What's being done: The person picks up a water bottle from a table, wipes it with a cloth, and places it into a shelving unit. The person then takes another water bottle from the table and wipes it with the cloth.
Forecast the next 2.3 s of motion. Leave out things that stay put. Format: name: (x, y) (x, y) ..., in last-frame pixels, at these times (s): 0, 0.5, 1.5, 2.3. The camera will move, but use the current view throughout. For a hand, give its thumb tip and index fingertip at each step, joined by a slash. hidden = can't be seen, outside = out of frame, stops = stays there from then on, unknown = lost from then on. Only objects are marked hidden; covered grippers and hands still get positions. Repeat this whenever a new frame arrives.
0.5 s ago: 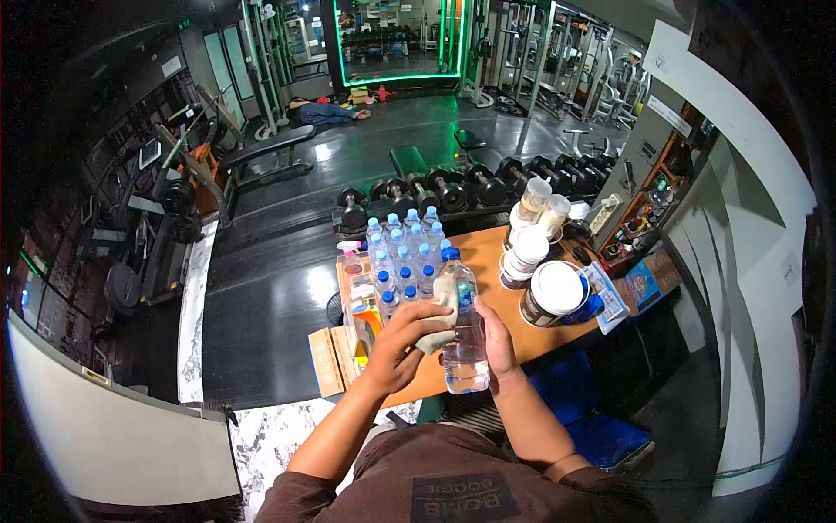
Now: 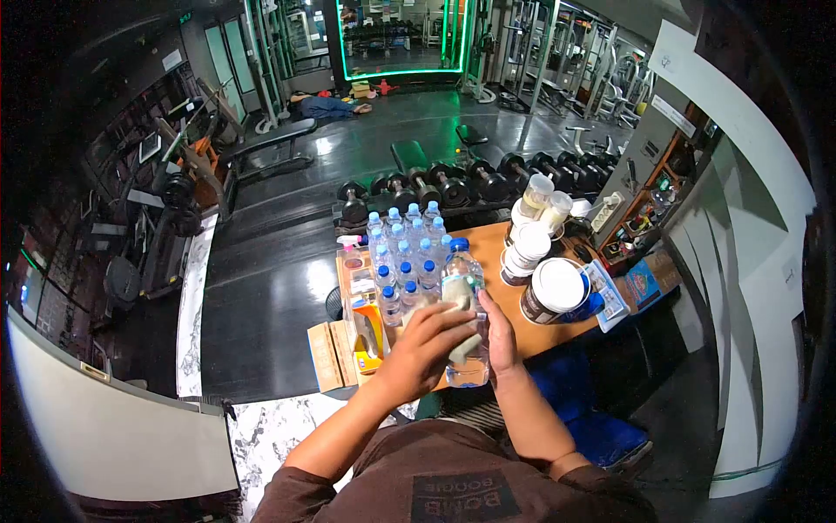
clear water bottle with blue cap: (465, 315) (464, 313) (478, 305) (455, 328)
beige wiping cloth: (456, 318) (457, 312) (463, 362) (432, 268)
left hand: (447, 348)/(474, 327) (444, 337)/(469, 308) (447, 389)/(471, 380) (424, 275)/(444, 248)
right hand: (487, 291)/(460, 293) (486, 287)/(457, 287) (496, 283)/(467, 288) (475, 303)/(438, 313)

